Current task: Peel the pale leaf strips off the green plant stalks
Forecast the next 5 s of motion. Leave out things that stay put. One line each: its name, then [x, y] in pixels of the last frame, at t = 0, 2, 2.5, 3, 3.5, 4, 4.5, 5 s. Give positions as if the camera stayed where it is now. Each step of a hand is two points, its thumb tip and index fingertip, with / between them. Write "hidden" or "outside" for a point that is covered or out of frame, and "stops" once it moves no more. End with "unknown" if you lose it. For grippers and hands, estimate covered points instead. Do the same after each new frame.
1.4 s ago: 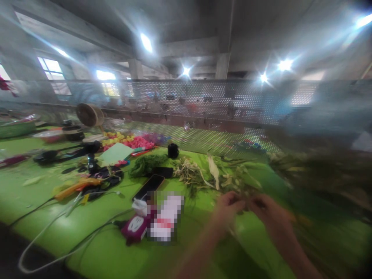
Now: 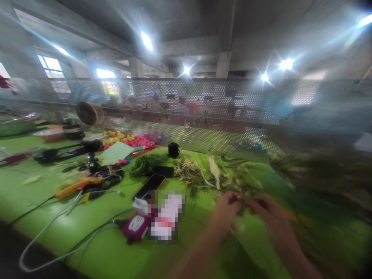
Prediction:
green stalk with pale leaf sheath: [245, 203] [260, 227] [260, 222] [259, 219] [245, 201] [248, 207] [251, 205] [253, 207]
left hand: [245, 202]/[243, 200] [246, 202]/[240, 203] [247, 202]/[240, 201] [248, 203]/[240, 199] [248, 203]/[243, 201] [250, 207]/[245, 210] [247, 204]/[244, 207] [254, 210]/[249, 211]

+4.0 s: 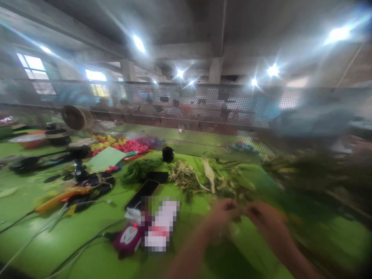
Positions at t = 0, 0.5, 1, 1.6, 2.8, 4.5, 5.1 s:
green stalk with pale leaf sheath: [243, 210] [245, 208] [248, 210] [247, 211] [239, 206] [231, 207] [235, 207]
left hand: [245, 211]/[240, 214] [241, 207]/[239, 211] [248, 213]/[243, 215] [246, 208]/[244, 213] [234, 203]/[231, 202] [231, 202]/[229, 203] [235, 203]/[231, 205]
right hand: [247, 211]/[247, 217] [246, 208]/[246, 211] [249, 209]/[248, 214] [248, 209]/[248, 208] [243, 214]/[243, 215] [239, 222]/[237, 221] [239, 219]/[238, 219]

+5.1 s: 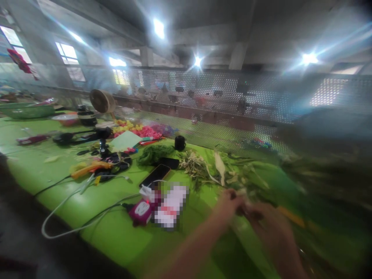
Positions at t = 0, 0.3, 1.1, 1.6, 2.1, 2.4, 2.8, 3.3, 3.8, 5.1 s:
green stalk with pale leaf sheath: [245, 201] [247, 200] [248, 203] [248, 203] [247, 201] [247, 201] [246, 199] [253, 202] [254, 204] [260, 206]
left hand: [246, 198]/[241, 199] [248, 197]/[241, 199] [251, 203]/[247, 203] [248, 205]/[246, 204] [247, 204]/[248, 204] [246, 202]/[247, 202] [250, 203]/[245, 204] [253, 199]/[250, 207] [252, 205]/[251, 210] [252, 210]/[252, 211]
right hand: [248, 214]/[247, 214] [249, 213]/[246, 210] [250, 211]/[252, 214] [252, 213]/[253, 210] [250, 213]/[251, 212] [248, 214]/[245, 215] [252, 211]/[254, 208] [254, 209]/[253, 206] [255, 211]/[256, 208] [256, 206]/[257, 203]

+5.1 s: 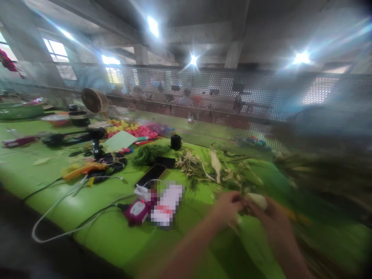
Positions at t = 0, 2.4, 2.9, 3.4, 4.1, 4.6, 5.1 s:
green stalk with pale leaf sheath: [253, 201] [248, 201] [250, 202] [251, 202] [250, 202] [251, 202] [246, 200]
right hand: [249, 202]/[250, 199] [248, 205]/[248, 205] [250, 204]/[249, 203] [249, 205]/[249, 207] [248, 203]/[249, 208] [248, 203]/[248, 205] [247, 205]/[246, 204]

